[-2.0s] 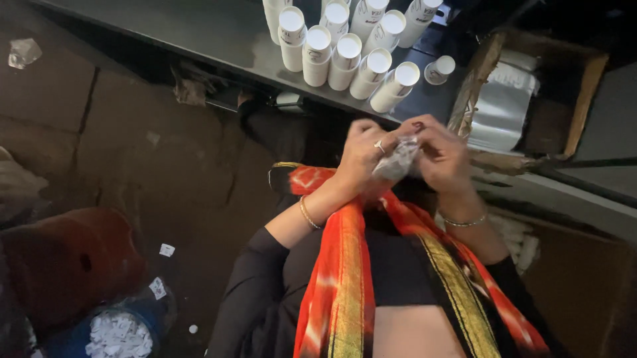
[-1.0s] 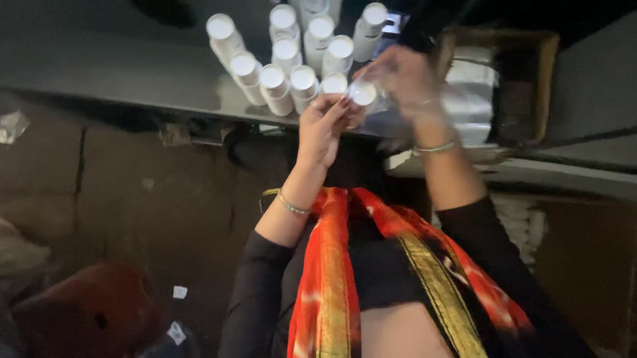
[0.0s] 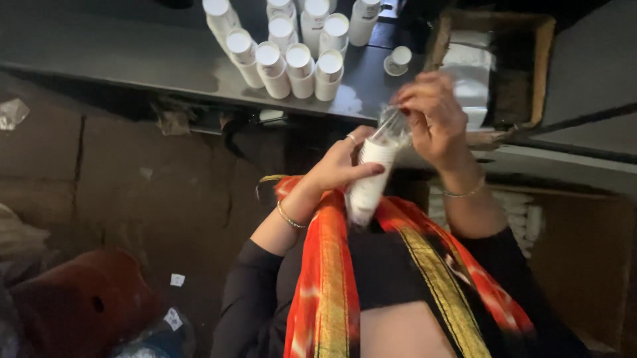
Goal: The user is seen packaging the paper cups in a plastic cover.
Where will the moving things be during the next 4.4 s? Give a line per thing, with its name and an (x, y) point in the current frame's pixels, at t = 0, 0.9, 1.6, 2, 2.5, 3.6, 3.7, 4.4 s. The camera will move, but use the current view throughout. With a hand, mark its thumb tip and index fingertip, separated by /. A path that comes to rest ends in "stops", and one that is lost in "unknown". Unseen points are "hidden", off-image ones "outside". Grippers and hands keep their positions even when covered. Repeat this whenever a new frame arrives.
stack of white paper cups: (333, 34) (333, 34) (333, 34) (355, 50) (370, 97) (372, 96) (372, 96) (367, 142)
clear plastic sleeve: hidden hidden (412, 154) (389, 163) (379, 151) (382, 158) (394, 135) (374, 156)
left hand: (381, 167)/(380, 143) (378, 150)/(381, 146) (398, 136)/(400, 130) (384, 140)/(383, 134) (365, 140)/(365, 140) (377, 152)/(367, 154) (371, 137)/(373, 135) (352, 122)/(352, 119)
right hand: (390, 121)/(395, 118) (467, 94)/(474, 83) (418, 153)/(418, 149) (374, 60)/(377, 49) (378, 102)/(385, 85) (377, 129)/(379, 134) (391, 110)/(392, 113) (376, 104)/(377, 100)

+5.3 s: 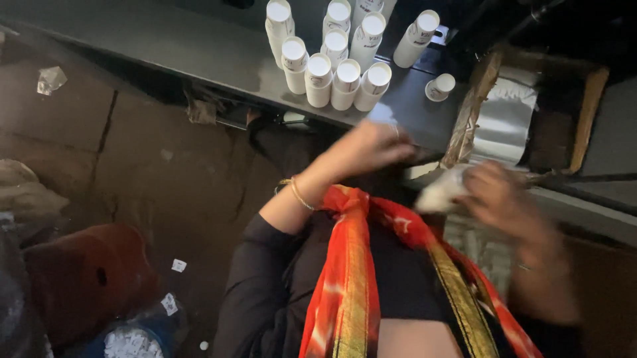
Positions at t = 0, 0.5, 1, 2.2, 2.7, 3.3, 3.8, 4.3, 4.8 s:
stack of white paper cups: (366, 40) (366, 40) (404, 57) (418, 119) (418, 119) (418, 119) (418, 119) (396, 138) (417, 207)
clear plastic sleeve: hidden hidden hidden (505, 123) (425, 172) (412, 192) (433, 152) (410, 107) (405, 195)
left hand: (408, 154)/(408, 145) (393, 100)/(397, 73) (386, 107)/(391, 95) (384, 141)/(387, 140) (414, 149)/(418, 143) (409, 176)/(403, 183) (395, 143)/(401, 140) (373, 135)/(373, 134) (403, 135)/(408, 134)
right hand: (456, 206)/(463, 191) (450, 117)/(453, 106) (404, 70)/(411, 55) (524, 125)/(525, 117) (466, 183)/(452, 180) (418, 172)/(421, 173) (437, 118)/(433, 121) (402, 128)/(401, 115) (414, 156)/(411, 156)

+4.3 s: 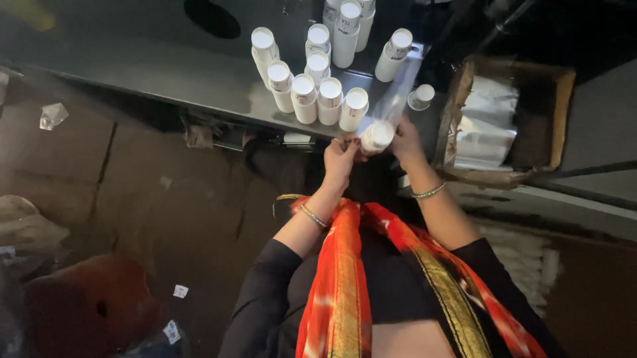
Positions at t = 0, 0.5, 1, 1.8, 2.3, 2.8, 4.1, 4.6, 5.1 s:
stack of white paper cups: (376, 138) (390, 197) (437, 208) hidden hidden hidden hidden hidden hidden
stack of white paper cups: hidden hidden hidden hidden hidden (405, 154) (446, 119) (480, 103) (405, 134)
stack of white paper cups: hidden hidden hidden hidden hidden (355, 130) (396, 132) (397, 90) (397, 90)
clear plastic sleeve: (391, 109) (388, 191) (429, 204) hidden hidden hidden hidden hidden hidden
left hand: (358, 138)/(358, 138) (382, 135)/(387, 133) (413, 188)/(416, 179) (389, 160)/(389, 159) (385, 146)/(389, 147) (318, 112)/(346, 92) (398, 143)/(397, 149) (415, 135)/(411, 140) (376, 153)/(374, 152)
right hand: (386, 130)/(383, 117) (392, 152)/(387, 152) (438, 211)/(445, 199) unknown

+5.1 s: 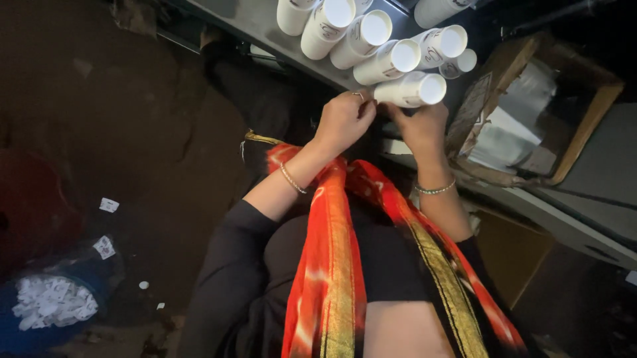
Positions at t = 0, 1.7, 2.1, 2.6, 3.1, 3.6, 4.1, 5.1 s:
stack of white paper cups: (410, 91) (411, 82) (408, 81) (416, 64) (416, 64) (416, 64) (416, 64) (413, 72)
clear plastic sleeve: hidden hidden hidden hidden hidden (486, 120) (462, 154) (446, 86)
left hand: (372, 105)/(370, 102) (383, 109)/(382, 105) (383, 107)/(381, 105) (385, 113)/(384, 111) (391, 122)/(391, 120) (443, 121)/(448, 100) (421, 125)/(440, 111) (394, 76)/(398, 75)
right hand: (385, 106)/(398, 91) (520, 16)/(538, 1) (423, 91)/(436, 75) (495, 100)/(499, 94) (493, 83)/(494, 75) (503, 140)/(497, 142) (437, 132)/(435, 124) (440, 51)/(438, 54)

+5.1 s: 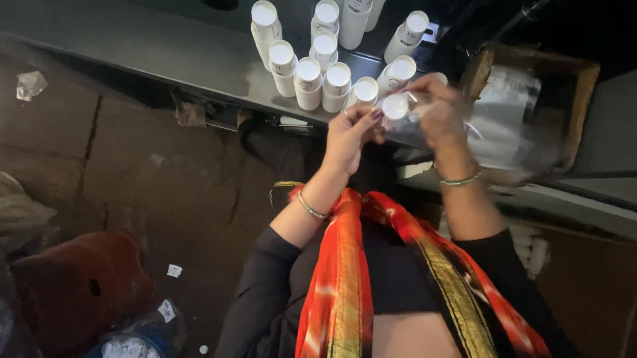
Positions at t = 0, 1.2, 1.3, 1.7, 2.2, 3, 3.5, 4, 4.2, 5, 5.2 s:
stack of white paper cups: (393, 111) (410, 192) (462, 201) hidden hidden hidden hidden hidden hidden hidden hidden
stack of white paper cups: (396, 75) (396, 75) (396, 75) (396, 75) (396, 75) (391, 78) (378, 98) (378, 98) (378, 98) (361, 165) (368, 167)
clear plastic sleeve: (423, 116) (415, 188) (463, 199) hidden hidden hidden hidden hidden hidden hidden hidden
clear plastic sleeve: hidden hidden hidden hidden (507, 87) (399, 194) (399, 186) (405, 178) (405, 175) (369, 173) (372, 181)
left hand: (375, 118)/(379, 117) (410, 178)/(409, 166) (403, 164)/(405, 158) (391, 155)/(393, 154) (386, 136)/(391, 136) (388, 161)/(380, 161) (378, 168)/(396, 156) (384, 149)/(387, 154) (393, 162)/(388, 165) (353, 143)/(354, 141) (356, 136)/(357, 133)
right hand: (409, 91)/(410, 93) (422, 197)/(430, 190) (469, 209)/(471, 202) (480, 109)/(499, 96) (530, 85)/(522, 82) (395, 85)/(401, 66) (406, 128)/(410, 109) (411, 148)/(407, 154) (395, 150)/(400, 151) (377, 126)/(375, 125) (375, 126)/(374, 122)

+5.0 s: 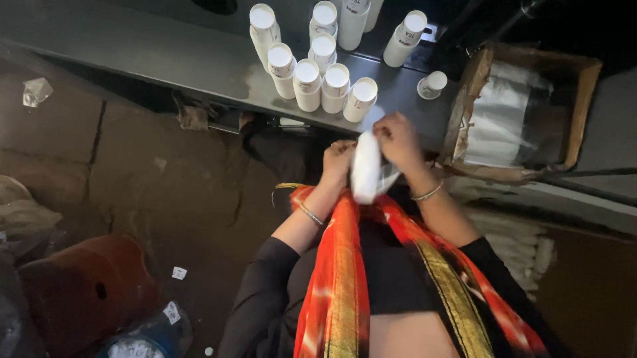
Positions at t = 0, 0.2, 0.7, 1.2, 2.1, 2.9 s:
stack of white paper cups: (365, 167) (372, 169) (381, 192) (507, 229) hidden hidden
clear plastic sleeve: (374, 174) (376, 183) (390, 184) (507, 229) hidden hidden
left hand: (357, 145)/(358, 143) (359, 138)/(360, 134) (390, 179)/(392, 161) (382, 152)/(386, 154) (389, 156)/(396, 146) (350, 172)/(348, 176)
right hand: (380, 127)/(378, 127) (376, 128)/(376, 125) (412, 134)/(423, 134) (495, 175)/(497, 178) (429, 160)/(423, 157) outside

